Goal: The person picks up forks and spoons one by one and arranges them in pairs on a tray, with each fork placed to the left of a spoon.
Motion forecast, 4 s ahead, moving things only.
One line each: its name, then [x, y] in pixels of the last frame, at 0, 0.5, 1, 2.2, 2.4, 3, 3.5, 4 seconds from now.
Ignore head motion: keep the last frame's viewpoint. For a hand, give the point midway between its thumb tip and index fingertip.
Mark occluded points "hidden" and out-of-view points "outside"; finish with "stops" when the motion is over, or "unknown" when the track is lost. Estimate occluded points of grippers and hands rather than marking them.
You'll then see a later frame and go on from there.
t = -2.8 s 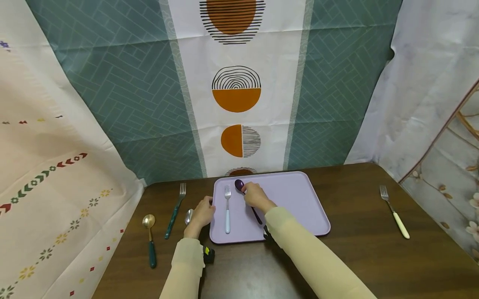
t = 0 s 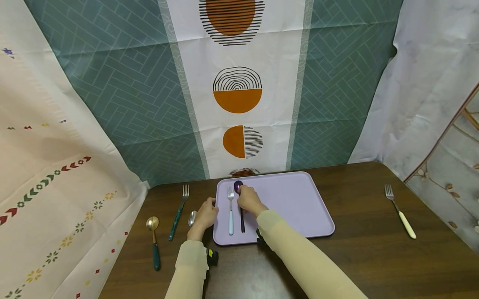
right hand: [238, 196] [241, 193] [251, 190] [285, 183] [292, 183] [310, 182] [330, 185] [348, 187]

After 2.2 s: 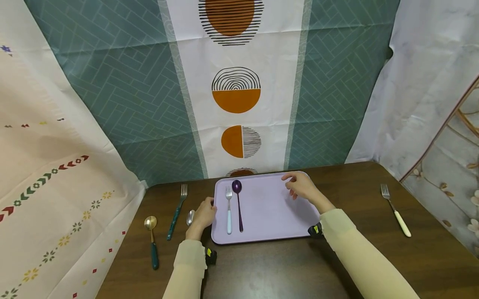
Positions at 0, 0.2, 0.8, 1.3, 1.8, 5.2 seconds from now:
right hand: [283, 183] [290, 182] [307, 182] [328, 184] [346, 186] unknown

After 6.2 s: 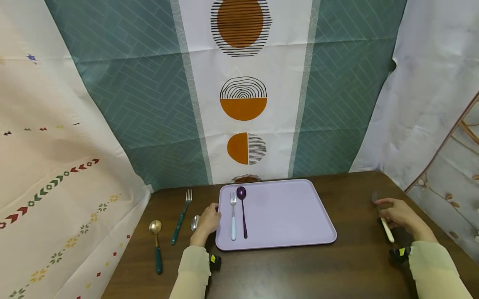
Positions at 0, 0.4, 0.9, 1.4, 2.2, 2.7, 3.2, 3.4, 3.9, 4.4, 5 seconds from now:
fork with pale yellow handle: hidden [366, 211] [349, 209] [341, 210] [328, 209] [325, 212] [318, 212] [315, 212] [309, 214] [304, 215] [295, 214]

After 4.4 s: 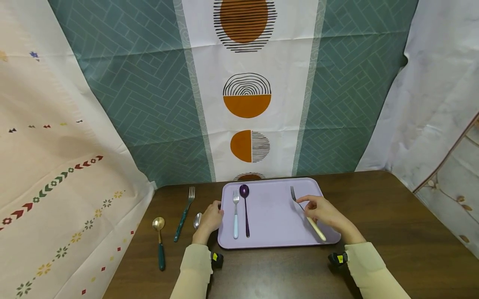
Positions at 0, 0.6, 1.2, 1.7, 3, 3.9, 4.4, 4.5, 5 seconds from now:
fork with pale yellow handle: [308, 215] [298, 214] [298, 214] [296, 212] [283, 208] [274, 209] [269, 210] stops
right hand: [299, 208] [290, 207] [290, 207] [288, 206] [276, 203] [270, 205] [265, 207] stops

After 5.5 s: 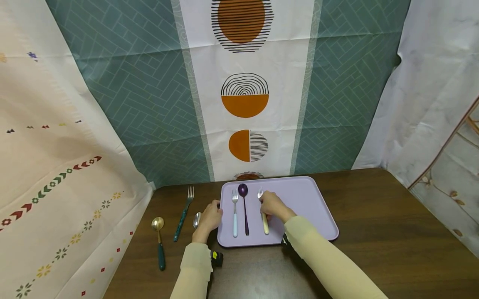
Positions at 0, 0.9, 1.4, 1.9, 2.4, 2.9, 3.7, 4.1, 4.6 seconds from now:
right hand: [261, 208] [261, 206] [260, 206] [263, 199] [278, 193] [298, 190] [316, 190] [321, 191] [321, 193]

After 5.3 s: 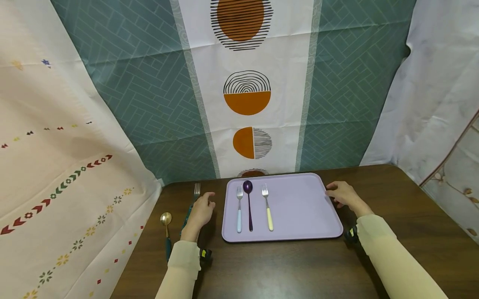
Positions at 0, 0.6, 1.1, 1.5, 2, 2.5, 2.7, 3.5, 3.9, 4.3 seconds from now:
silver spoon: [202, 218] [202, 218] [202, 218] [202, 218] [203, 220] [204, 220] [204, 220] [204, 218] [208, 210] [213, 206]
left hand: [211, 198] [201, 209] [197, 221] [197, 223] [198, 229] [198, 228] [199, 228] [198, 228] [203, 219] [209, 214]

